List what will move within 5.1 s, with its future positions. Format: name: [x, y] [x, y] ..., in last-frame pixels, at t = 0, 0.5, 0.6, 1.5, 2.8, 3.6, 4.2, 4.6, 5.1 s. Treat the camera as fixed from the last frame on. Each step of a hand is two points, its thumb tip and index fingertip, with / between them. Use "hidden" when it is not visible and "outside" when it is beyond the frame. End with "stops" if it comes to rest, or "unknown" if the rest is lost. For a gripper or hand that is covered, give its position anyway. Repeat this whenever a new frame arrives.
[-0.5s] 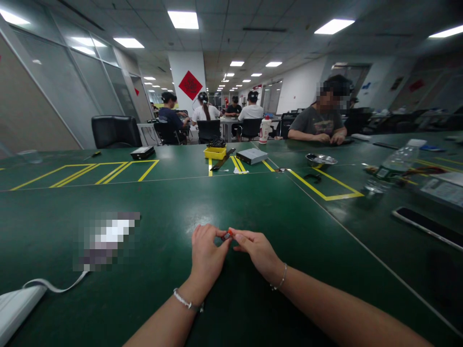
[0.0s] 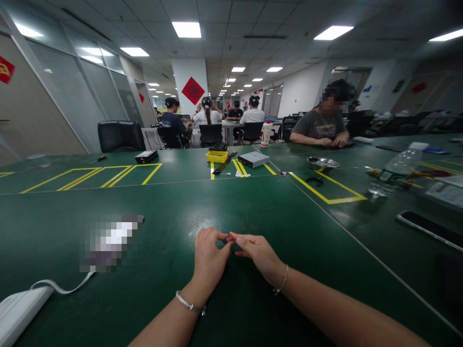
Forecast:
small dark and silver metal connector: [228, 239] [252, 221] [282, 204] hidden [336, 216] [309, 199] [269, 220] [230, 239] [232, 239]
small orange plastic piece: [231, 235] [253, 216] hidden hidden hidden [346, 220] [346, 220] [346, 220] hidden
left hand: [229, 240]/[226, 242] [231, 248]/[229, 235] [230, 248]/[229, 235] [231, 250]/[234, 247] [234, 253]/[236, 237] [235, 249]/[235, 235] [236, 239]/[239, 240] [229, 232]/[235, 235] [231, 236]/[235, 235]
right hand: [235, 237]/[227, 236] [256, 217]/[254, 216] [285, 201]/[284, 199] [332, 203]/[333, 195] [340, 218]/[336, 214] [311, 202]/[309, 200] [235, 249]/[229, 247] [304, 205]/[308, 196] [326, 214]/[324, 217]

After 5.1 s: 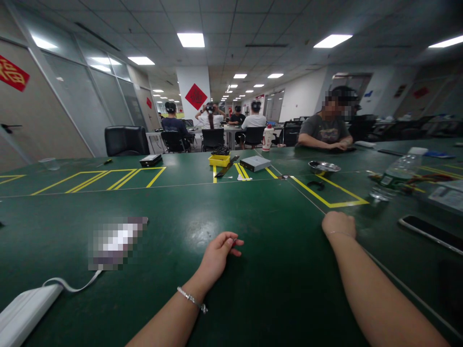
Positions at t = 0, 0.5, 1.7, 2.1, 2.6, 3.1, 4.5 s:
left hand: [234, 238]/[237, 237] [242, 244]/[236, 239] [229, 233]/[235, 237] [237, 245]/[233, 237] [225, 229]/[233, 249] [230, 232]/[234, 241] [232, 235]/[232, 238]
right hand: [328, 218]/[326, 221] [274, 221]/[270, 220] [240, 238]/[239, 235] [241, 238]/[239, 236] [242, 244]/[240, 240] [243, 253]/[240, 247] [243, 255]/[240, 246]

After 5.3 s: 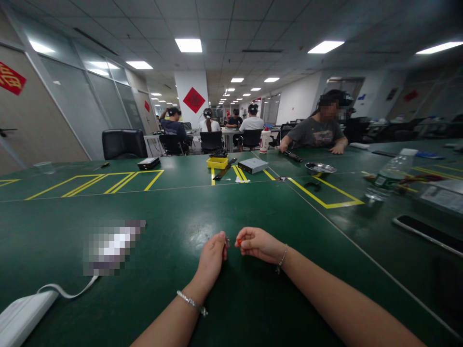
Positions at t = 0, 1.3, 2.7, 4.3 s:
small dark and silver metal connector: [227, 241] [226, 242] [224, 242] [342, 222]
left hand: [225, 232]/[229, 247] [231, 243]/[231, 240] [231, 242]/[230, 241] [231, 245]/[231, 240]
right hand: [241, 247]/[240, 239] [235, 238]/[233, 238] [236, 240]/[229, 238] [346, 217]/[344, 217]

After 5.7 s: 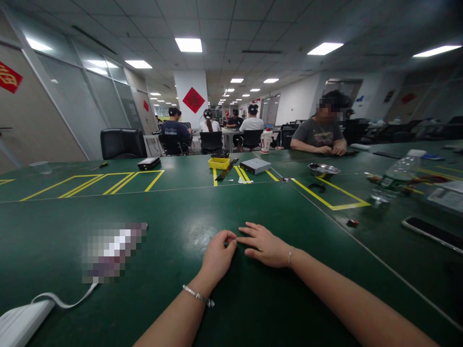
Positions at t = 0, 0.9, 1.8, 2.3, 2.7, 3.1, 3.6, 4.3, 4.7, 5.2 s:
small dark and silver metal connector: [353, 222] hidden [254, 231] [239, 233] [228, 235] [231, 230] [229, 235] stops
small orange plastic piece: [349, 224] [349, 224] [349, 224] [349, 224] [326, 227] [292, 231] [240, 238] stops
left hand: [233, 241]/[237, 240] [234, 239]/[238, 244] [239, 239]/[240, 241] [235, 239]/[233, 252] [227, 230]/[232, 247] [230, 228]/[234, 232] [235, 238]/[234, 232] [230, 228]/[235, 238] [237, 241]/[234, 236] [229, 229]/[234, 239]

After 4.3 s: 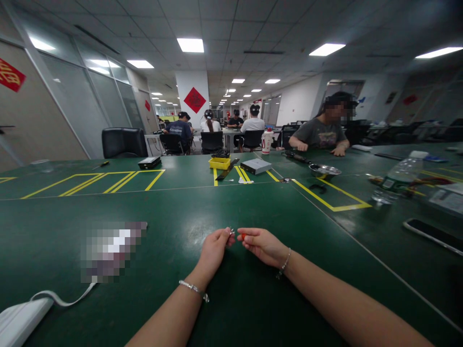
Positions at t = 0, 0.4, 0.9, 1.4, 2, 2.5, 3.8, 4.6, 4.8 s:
left hand: [230, 228]/[235, 238] [236, 240]/[234, 235] [229, 228]/[234, 239] [237, 243]/[234, 238] [233, 232]/[234, 239] [237, 239]/[234, 238] [237, 239]/[236, 237] [234, 238]/[231, 243] [234, 237]/[230, 242]
right hand: [243, 240]/[239, 231] [244, 235]/[244, 235] [244, 233]/[244, 235] [245, 231]/[241, 232] [243, 240]/[243, 235] [244, 229]/[243, 234] [242, 230]/[243, 231] stops

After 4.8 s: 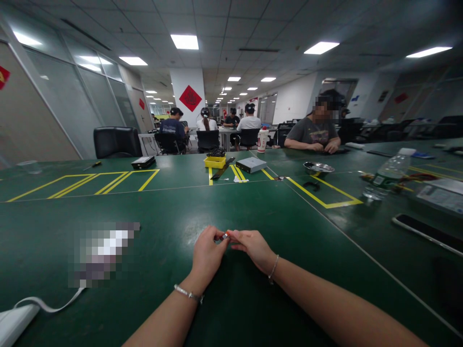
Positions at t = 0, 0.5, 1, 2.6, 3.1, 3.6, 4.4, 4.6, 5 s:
small dark and silver metal connector: [224, 236] [274, 206] [338, 221] hidden hidden [250, 224] [231, 238] stops
small orange plastic piece: [229, 232] hidden hidden hidden hidden [340, 220] hidden hidden hidden
left hand: [227, 236]/[224, 241] [231, 241]/[226, 230] [229, 241]/[228, 236] [225, 248]/[232, 236] [227, 248]/[232, 237] [235, 242]/[233, 235] [229, 237]/[232, 240] [227, 236]/[231, 237] [230, 240]/[232, 238]
right hand: [233, 231]/[227, 236] [276, 205]/[273, 203] [342, 218]/[344, 219] [341, 221]/[339, 223] [339, 214]/[339, 212] [257, 225]/[251, 223] [328, 217]/[327, 215] [335, 221]/[333, 221] [297, 211]/[293, 210]

